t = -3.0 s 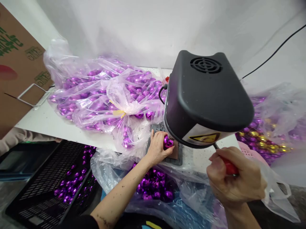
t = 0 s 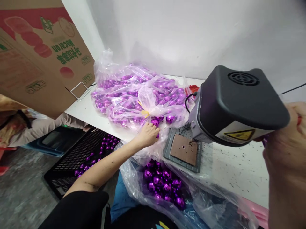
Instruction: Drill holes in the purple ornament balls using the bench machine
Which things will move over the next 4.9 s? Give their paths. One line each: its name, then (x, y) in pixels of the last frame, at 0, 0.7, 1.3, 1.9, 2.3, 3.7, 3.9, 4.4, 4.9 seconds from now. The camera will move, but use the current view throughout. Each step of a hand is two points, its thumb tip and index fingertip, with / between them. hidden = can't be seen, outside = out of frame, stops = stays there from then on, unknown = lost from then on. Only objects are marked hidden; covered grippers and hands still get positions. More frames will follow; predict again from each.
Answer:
red-knobbed drill press lever: (299, 120) (297, 119) (298, 120) (299, 120) (300, 120) (227, 169) (277, 166) (300, 126) (297, 120)
purple ornament ball: (156, 134) (165, 137) (182, 147) (190, 145) (192, 144) (188, 145) (188, 145) hidden hidden
left hand: (157, 137)/(158, 135) (167, 143)/(168, 130) (182, 153)/(179, 140) (189, 151)/(189, 139) (191, 151)/(190, 140) (190, 152)/(191, 141) (191, 152)/(192, 141) (170, 180)/(173, 156) (161, 126)/(159, 116)
right hand: (268, 105)/(259, 114) (273, 104)/(262, 114) (280, 103)/(265, 116) (284, 102)/(263, 115) (278, 105)/(262, 118) (219, 161)/(217, 160) (258, 153)/(252, 146) (271, 111)/(262, 117) (272, 103)/(260, 114)

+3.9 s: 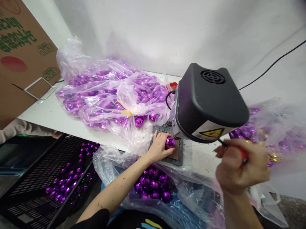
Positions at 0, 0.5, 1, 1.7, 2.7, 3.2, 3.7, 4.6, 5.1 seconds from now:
red-knobbed drill press lever: (239, 154) (253, 118) (251, 113) (251, 114) (245, 140) (220, 164) (214, 165) hidden hidden
purple ornament ball: (139, 121) (139, 121) (140, 120) (162, 142) (170, 142) (170, 142) (170, 142) (156, 163) hidden
left hand: (174, 147)/(174, 138) (156, 179)/(157, 156) (143, 126)/(141, 116) (166, 144)/(164, 136) (174, 147)/(172, 138) (176, 149)/(173, 138) (176, 149)/(173, 139) (163, 170)/(161, 153) (108, 116)/(108, 114)
right hand: (226, 145)/(221, 138) (234, 107)/(227, 112) (234, 100)/(226, 110) (243, 100)/(228, 110) (228, 132)/(228, 131) (208, 157)/(207, 156) (200, 158)/(200, 155) (236, 103)/(227, 110) (230, 103)/(224, 108)

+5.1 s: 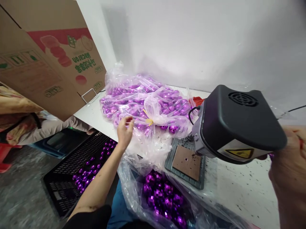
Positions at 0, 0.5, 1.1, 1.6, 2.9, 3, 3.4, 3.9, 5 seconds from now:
red-knobbed drill press lever: hidden hidden (300, 141) (303, 141) (261, 196) (259, 197) (248, 197) (271, 194) (302, 141)
purple ornament ball: (164, 127) (164, 123) (169, 143) (184, 156) (190, 158) (191, 158) (190, 158) (190, 158) hidden
left hand: (136, 122)/(136, 120) (165, 127)/(169, 120) (165, 135)/(174, 137) (189, 163)/(186, 149) (194, 165)/(195, 156) (194, 165)/(195, 155) (193, 165)/(194, 155) (194, 164)/(194, 152) (175, 131)/(177, 126)
right hand: (268, 126)/(260, 130) (272, 126)/(262, 132) (276, 125)/(263, 133) (283, 126)/(265, 132) (243, 181)/(242, 184) (241, 183)/(239, 185) (231, 183)/(229, 180) (251, 175)/(243, 168) (277, 125)/(266, 133)

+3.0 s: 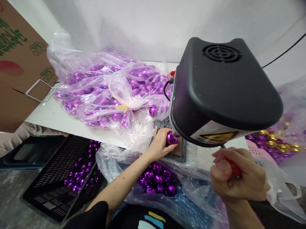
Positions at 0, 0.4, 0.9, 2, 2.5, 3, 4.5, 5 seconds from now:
red-knobbed drill press lever: (231, 167) (222, 167) (242, 163) (281, 103) (282, 104) (281, 104) (231, 166) (221, 166)
purple ornament ball: (153, 111) (153, 111) (153, 111) (154, 110) (152, 137) (167, 137) (171, 138) (172, 138)
left hand: (175, 144)/(176, 135) (175, 144)/(175, 135) (176, 143)/(174, 132) (155, 114)/(157, 108) (150, 134)/(154, 132) (171, 143)/(168, 131) (176, 143)/(175, 135) (177, 143)/(175, 133)
right hand: (216, 158)/(214, 158) (207, 157)/(205, 155) (225, 148)/(218, 142) (256, 87)/(241, 100) (258, 86)/(241, 101) (264, 85)/(240, 99) (214, 156)/(213, 153) (207, 158)/(207, 153)

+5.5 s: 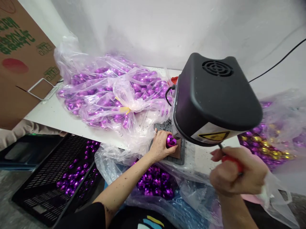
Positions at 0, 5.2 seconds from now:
yellow-tied plastic bag of purple balls: (113, 92) (129, 99)
left hand: (175, 145)/(174, 136) (91, 104)/(94, 104)

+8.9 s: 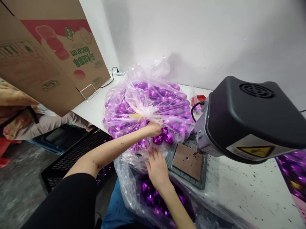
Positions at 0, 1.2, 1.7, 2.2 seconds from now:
purple ornament ball: hidden (122, 131) (133, 136) (176, 157)
right hand: (148, 160)/(147, 152) (165, 125)/(172, 121) (159, 142)/(160, 134) (241, 187)/(229, 176)

